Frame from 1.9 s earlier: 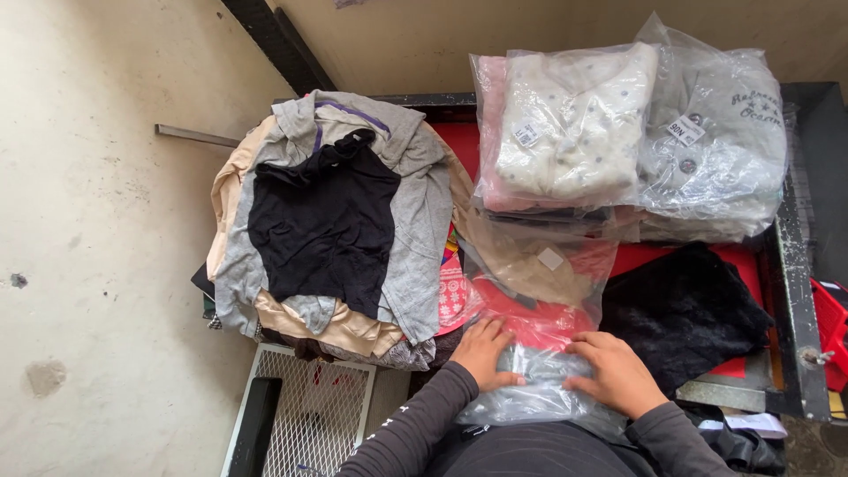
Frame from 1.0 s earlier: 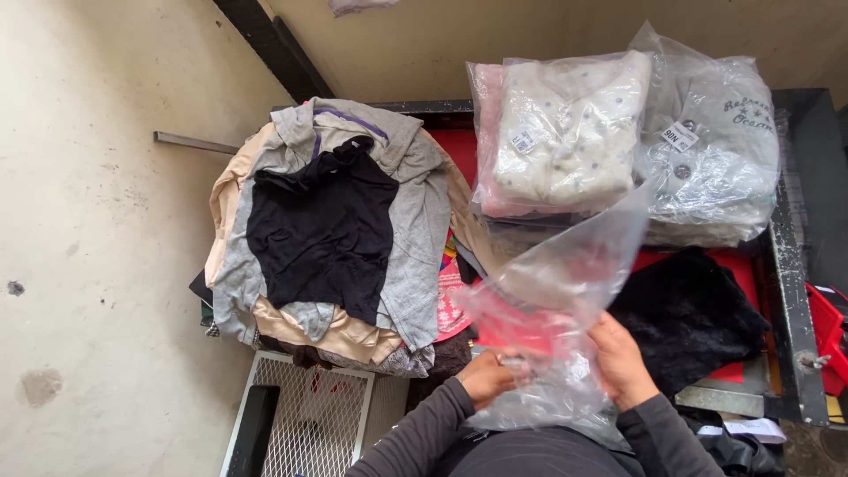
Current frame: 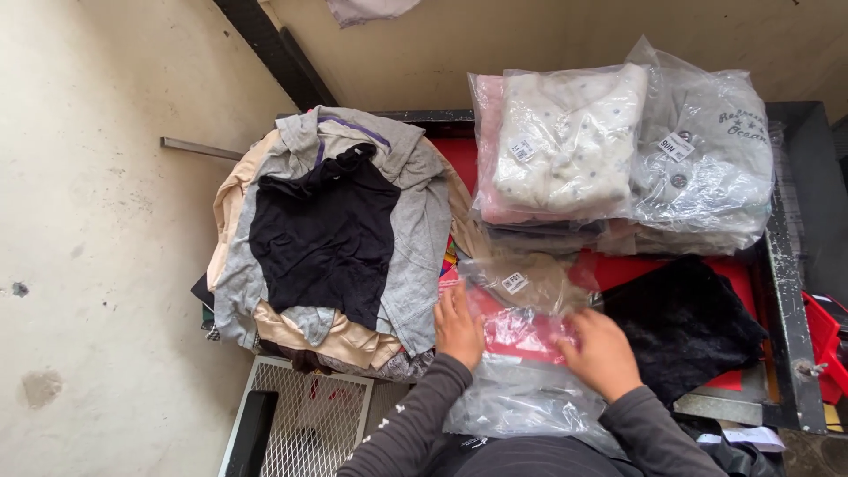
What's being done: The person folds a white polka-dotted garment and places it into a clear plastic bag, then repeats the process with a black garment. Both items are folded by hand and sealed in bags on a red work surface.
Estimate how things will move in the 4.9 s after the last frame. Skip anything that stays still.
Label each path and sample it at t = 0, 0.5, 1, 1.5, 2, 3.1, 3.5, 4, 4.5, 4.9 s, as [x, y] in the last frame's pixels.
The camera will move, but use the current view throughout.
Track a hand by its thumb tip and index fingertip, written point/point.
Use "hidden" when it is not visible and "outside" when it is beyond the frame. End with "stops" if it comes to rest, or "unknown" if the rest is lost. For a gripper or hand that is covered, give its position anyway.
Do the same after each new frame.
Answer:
clear plastic bag with label: [522, 315] [525, 309] [529, 310] [542, 313] [546, 305] [546, 296] [547, 298] [557, 301] [528, 305] [533, 306]
folded black garment: [681, 322] [681, 322] [670, 327] [678, 317] [694, 340] [573, 338] [566, 339] [573, 332] [539, 336] [546, 343]
left hand: [481, 315]/[461, 280] [515, 388]/[514, 357] [495, 356]/[513, 341] [513, 323]/[507, 319] [522, 351]/[525, 318] [515, 352]/[521, 326] [502, 349]/[513, 335] [521, 365]/[530, 331] [509, 349]/[502, 331] [505, 350]/[469, 316]
right hand: [552, 338]/[566, 319] [625, 306]/[640, 291] [682, 350]/[730, 326] [612, 351]/[683, 295] [679, 377]/[696, 338] [564, 357]/[589, 301] [561, 351]/[594, 300] [581, 337]/[642, 312] [564, 356]/[567, 314] [590, 336]/[589, 323]

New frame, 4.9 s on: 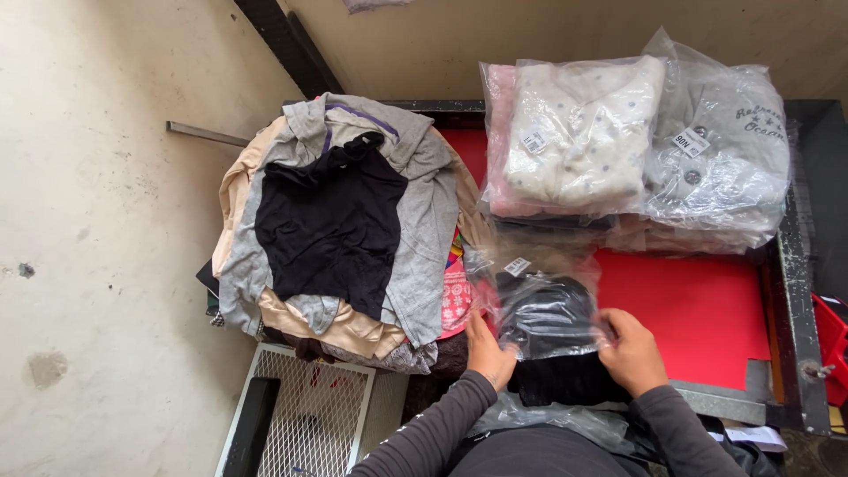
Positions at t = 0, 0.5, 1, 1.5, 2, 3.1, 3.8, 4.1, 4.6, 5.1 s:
clear plastic bag with label: [539, 302] [575, 319] [582, 319] [581, 313] [576, 302] [562, 295] [576, 301] [575, 298] [575, 292] [570, 305]
folded black garment: [554, 339] [575, 341] [581, 327] [580, 323] [574, 307] [558, 297] [568, 305] [569, 306] [571, 300] [564, 306]
left hand: [510, 345]/[475, 310] [522, 343]/[515, 344] [531, 330]/[510, 347] [550, 339]/[540, 338] [554, 357]/[542, 351] [552, 347]/[542, 338] [533, 353]/[543, 350] [527, 343]/[546, 333] [543, 356]/[562, 359] [548, 403]/[541, 404]
right hand: [597, 333]/[596, 321] [599, 362]/[638, 379] [615, 370]/[649, 382] [635, 356]/[631, 397] [575, 323]/[619, 295] [560, 317]/[576, 300] [586, 348]/[586, 312] [569, 366]/[573, 316] [591, 334]/[591, 303] [572, 360]/[565, 312]

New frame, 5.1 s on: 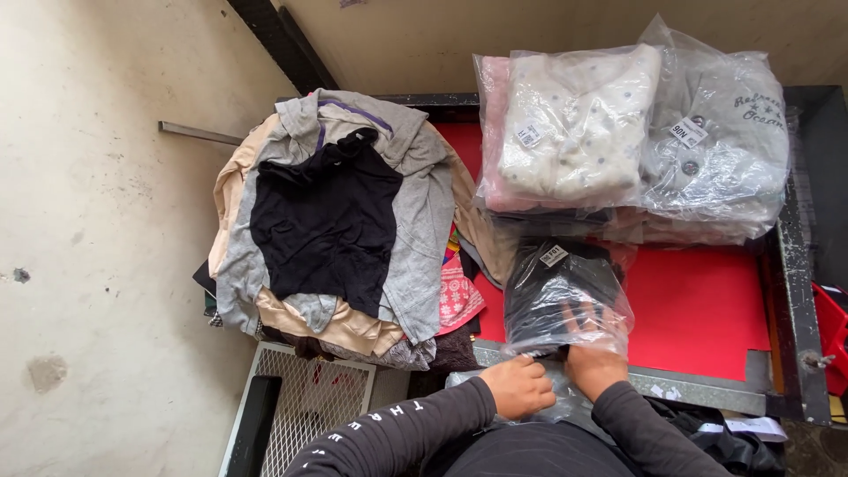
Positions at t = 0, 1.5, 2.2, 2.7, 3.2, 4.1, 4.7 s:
clear plastic bag with label: [567, 298] [572, 311] [571, 320] [577, 313] [573, 311] [563, 321] [565, 322]
left hand: [547, 397]/[539, 398] [554, 381]/[568, 339] [544, 399]/[555, 350] [506, 320]/[499, 311] [552, 359]/[532, 322] [469, 355]/[480, 327] [497, 375]/[506, 369]
right hand: [570, 353]/[563, 305] [620, 402]/[605, 365] [591, 352]/[596, 332] [529, 375]/[534, 331] [592, 379]/[608, 333] [638, 409]/[646, 373] [622, 397]/[620, 398]

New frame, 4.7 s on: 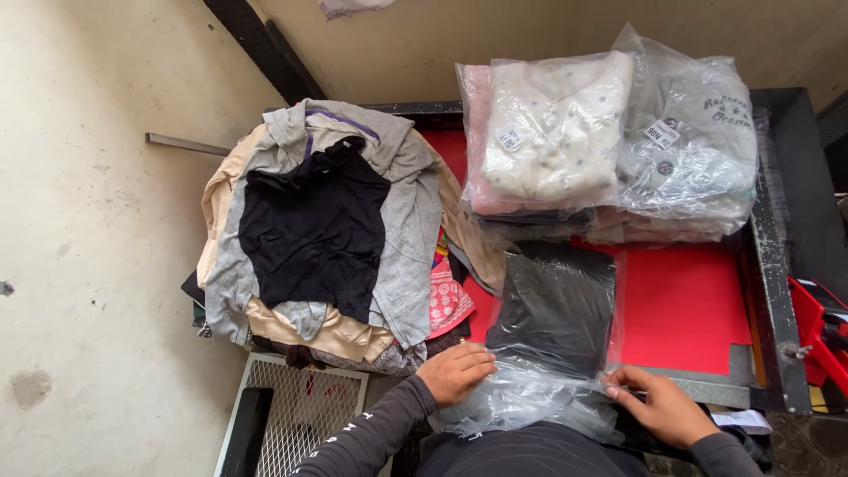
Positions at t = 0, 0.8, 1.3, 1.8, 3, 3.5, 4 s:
clear plastic bag with label: [553, 318] [559, 301] [570, 310] [552, 301] stops
left hand: [486, 372]/[495, 366] [507, 310]/[488, 306] [508, 309]/[497, 304] [467, 276]/[484, 291] [544, 319]/[530, 287] [543, 319]/[530, 287] [519, 336]/[499, 318]
right hand: [610, 391]/[608, 392] [611, 324]/[625, 329] [619, 330]/[623, 339] [504, 344]/[510, 334] [544, 322]/[558, 291] [545, 323]/[557, 291] [580, 341]/[588, 339]

